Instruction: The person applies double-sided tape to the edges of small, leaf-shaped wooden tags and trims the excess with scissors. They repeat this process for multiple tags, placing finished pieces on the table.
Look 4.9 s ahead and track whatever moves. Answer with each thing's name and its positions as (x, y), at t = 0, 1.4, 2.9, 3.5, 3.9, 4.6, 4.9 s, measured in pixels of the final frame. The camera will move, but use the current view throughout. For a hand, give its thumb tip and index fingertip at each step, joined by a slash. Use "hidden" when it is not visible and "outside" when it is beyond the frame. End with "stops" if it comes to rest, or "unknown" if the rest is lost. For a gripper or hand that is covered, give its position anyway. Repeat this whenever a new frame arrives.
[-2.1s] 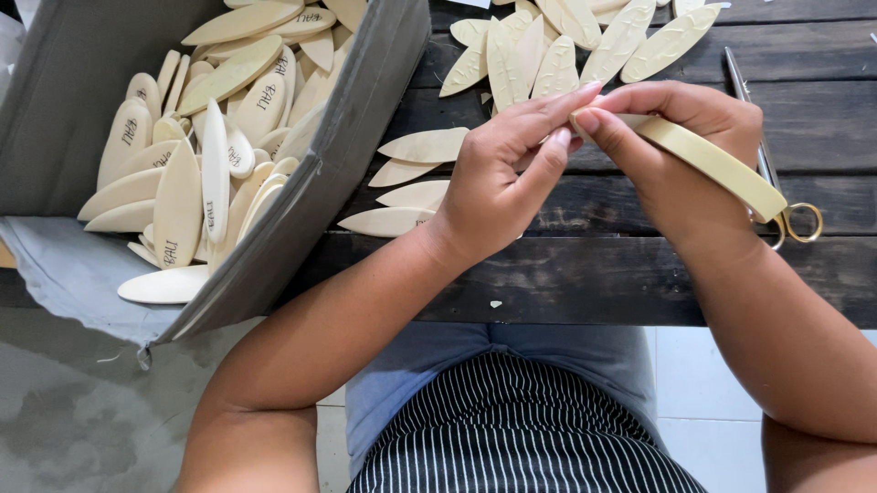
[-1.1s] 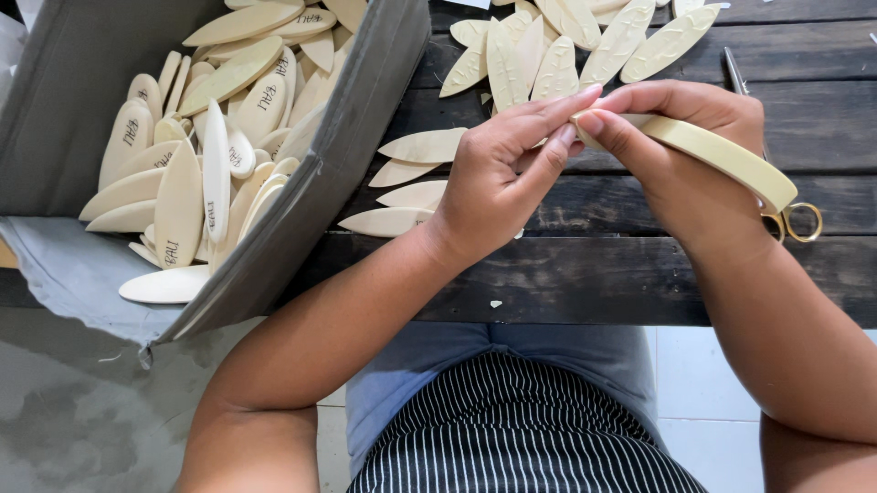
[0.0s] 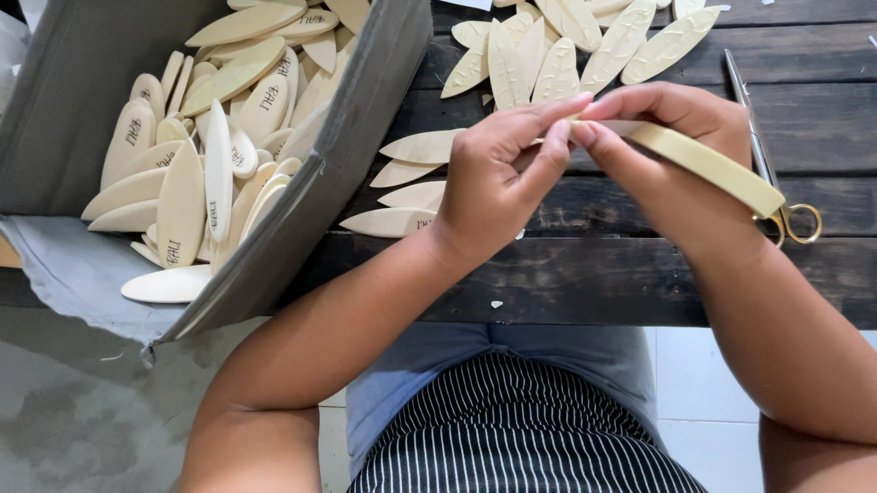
leaf-shaped wooden tag: (573, 119) (601, 104) (630, 84) (640, 81) (641, 79) (629, 100) (613, 79)
roll of cream tape: (707, 166) (719, 181) (720, 180) (725, 179) (723, 179) (716, 168) (747, 154)
left hand: (564, 129)/(585, 101) (571, 128)/(600, 94) (574, 128)/(574, 102) (579, 134)/(580, 112) (581, 134)/(581, 115) (573, 138)/(575, 115) (550, 116)/(557, 92)
right hand: (579, 124)/(588, 117) (592, 113)/(611, 114) (602, 103)/(624, 113) (607, 97)/(629, 107) (606, 99)/(631, 107) (579, 121)/(624, 76) (587, 131)/(656, 99)

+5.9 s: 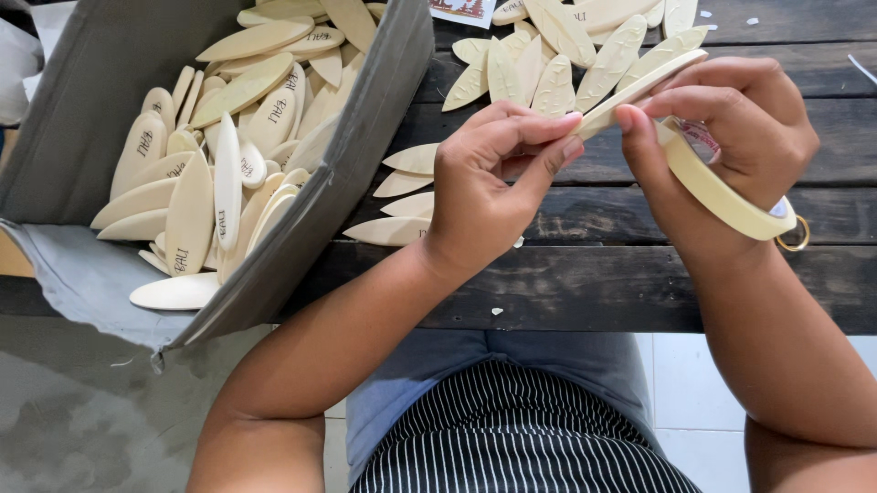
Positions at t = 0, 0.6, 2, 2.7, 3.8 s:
leaf-shaped wooden tag: (639, 89) (641, 91) (582, 133) (571, 109) (597, 124)
roll of cream tape: (725, 181) (725, 180) (706, 179) (709, 173) (713, 189)
left hand: (576, 148)/(576, 120) (579, 149)/(579, 121) (574, 149)/(576, 134) (544, 128)/(538, 134) (572, 154)/(568, 143)
right hand: (619, 97)/(646, 111) (619, 98)/(649, 111) (575, 134)/(615, 106) (577, 139)/(611, 114) (603, 115)/(638, 133)

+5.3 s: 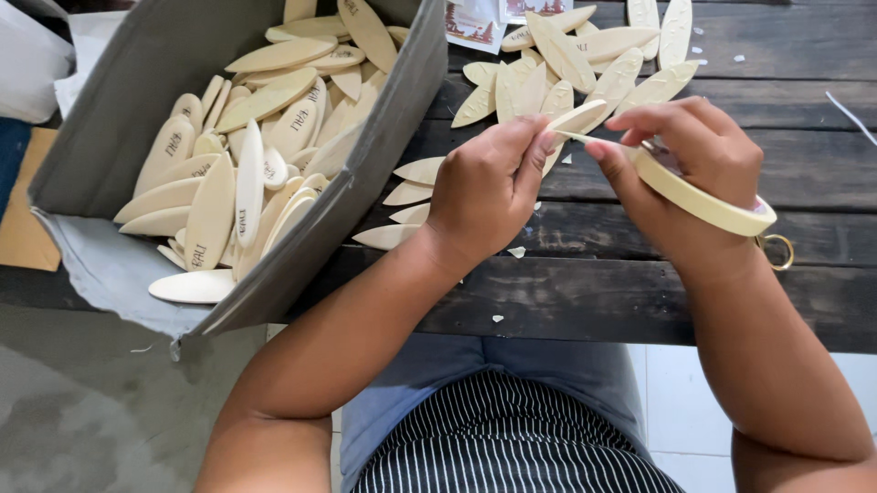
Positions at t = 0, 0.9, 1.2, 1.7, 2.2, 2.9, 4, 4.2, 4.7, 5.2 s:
leaf-shaped wooden tag: (565, 129) (594, 148) (594, 148) (570, 163) (552, 169) (560, 154) (565, 166) (554, 171) stops
roll of cream tape: (703, 189) (719, 206) (719, 207) (716, 194) (698, 200) (716, 187) (704, 206) (698, 207) (701, 215) (718, 194)
left hand: (545, 141)/(551, 122) (576, 169)/(583, 139) (575, 170)/(583, 139) (576, 172)/(569, 168) (576, 174)/(580, 171) (559, 154)/(569, 152) (579, 172)/(577, 160) (575, 169)/(559, 180) (573, 166)/(555, 172) (572, 167)/(545, 184)
right hand: (590, 141)/(615, 125) (629, 129)/(645, 142) (628, 127)/(647, 142) (610, 133)/(633, 132) (589, 153)/(607, 150) (591, 156)/(627, 139) (605, 143)/(626, 162) (595, 152)/(620, 167) (595, 158)/(621, 168) (601, 159)/(615, 159)

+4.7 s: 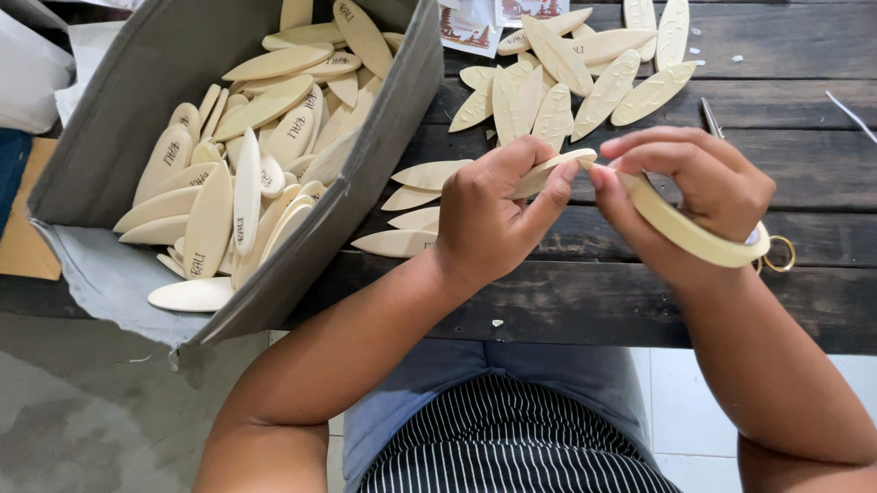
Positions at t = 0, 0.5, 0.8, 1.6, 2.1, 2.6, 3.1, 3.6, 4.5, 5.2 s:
leaf-shaped wooden tag: (545, 173) (545, 179) (545, 181) (538, 175) (550, 173) (552, 178) (557, 175) (540, 185) stops
roll of cream tape: (697, 219) (714, 199) (723, 189) (710, 199) (687, 229) (696, 222) (698, 216) (689, 218) (711, 210) (709, 206)
left hand: (568, 171)/(551, 177) (568, 173)/(541, 189) (569, 172)/(543, 194) (574, 168)/(577, 151) (572, 171)/(577, 153) (578, 176)/(587, 159) (579, 172)/(595, 150) (581, 177)/(582, 175) (584, 183)/(558, 194) (584, 179)/(576, 181)
right hand: (590, 163)/(616, 173) (597, 164)/(611, 164) (602, 164)/(610, 164) (596, 161)/(605, 160) (580, 181)/(607, 180) (598, 163)/(619, 171) (600, 155)/(630, 150) (599, 170)/(602, 162) (601, 172)/(612, 173) (598, 170)/(602, 171)

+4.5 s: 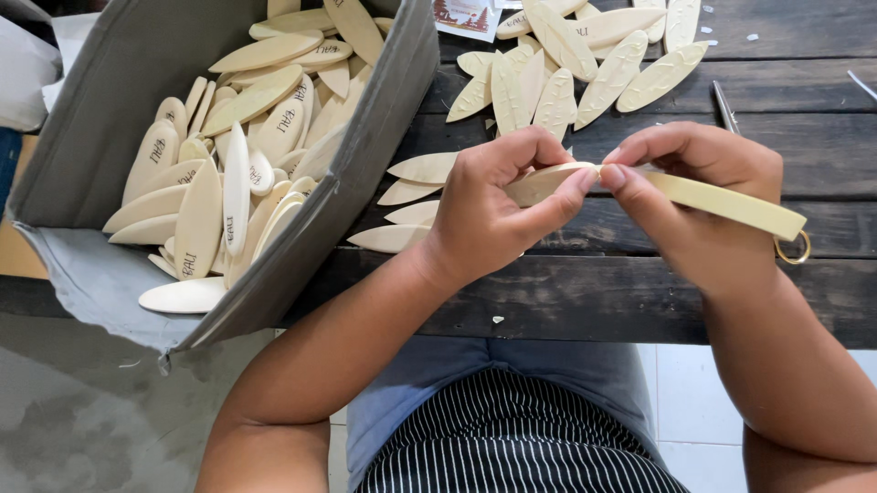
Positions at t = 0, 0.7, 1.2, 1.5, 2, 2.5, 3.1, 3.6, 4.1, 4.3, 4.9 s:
leaf-shaped wooden tag: (540, 183) (536, 183) (539, 152) (527, 145) (517, 130) (524, 118) (522, 122) (530, 102) (539, 84) (556, 85) (566, 93)
roll of cream tape: (724, 204) (720, 199) (717, 224) (725, 179) (704, 191) (682, 223) (642, 233) stops
gold-handled scissors: (730, 120) (730, 120) (730, 120) (730, 120) (730, 120) (730, 120) (756, 197) (779, 244) (799, 293) (797, 292) outside
left hand: (587, 178)/(560, 189) (587, 173)/(579, 175) (551, 136)/(564, 152) (535, 118)/(560, 137) (552, 119)/(553, 146) (516, 104)/(550, 59) (518, 113)/(539, 70) (517, 142)/(525, 52) (509, 91)/(522, 76) (515, 99)/(530, 75) (489, 84)/(533, 71)
right hand: (606, 164)/(618, 165) (602, 162)/(607, 163) (623, 158)/(624, 164) (621, 156)/(600, 206) (574, 213)/(629, 247) (584, 256)/(606, 262) (719, 255)/(748, 218) (780, 306)/(792, 289) (784, 346)/(808, 336) (782, 343)/(786, 324) (646, 85)/(632, 71)

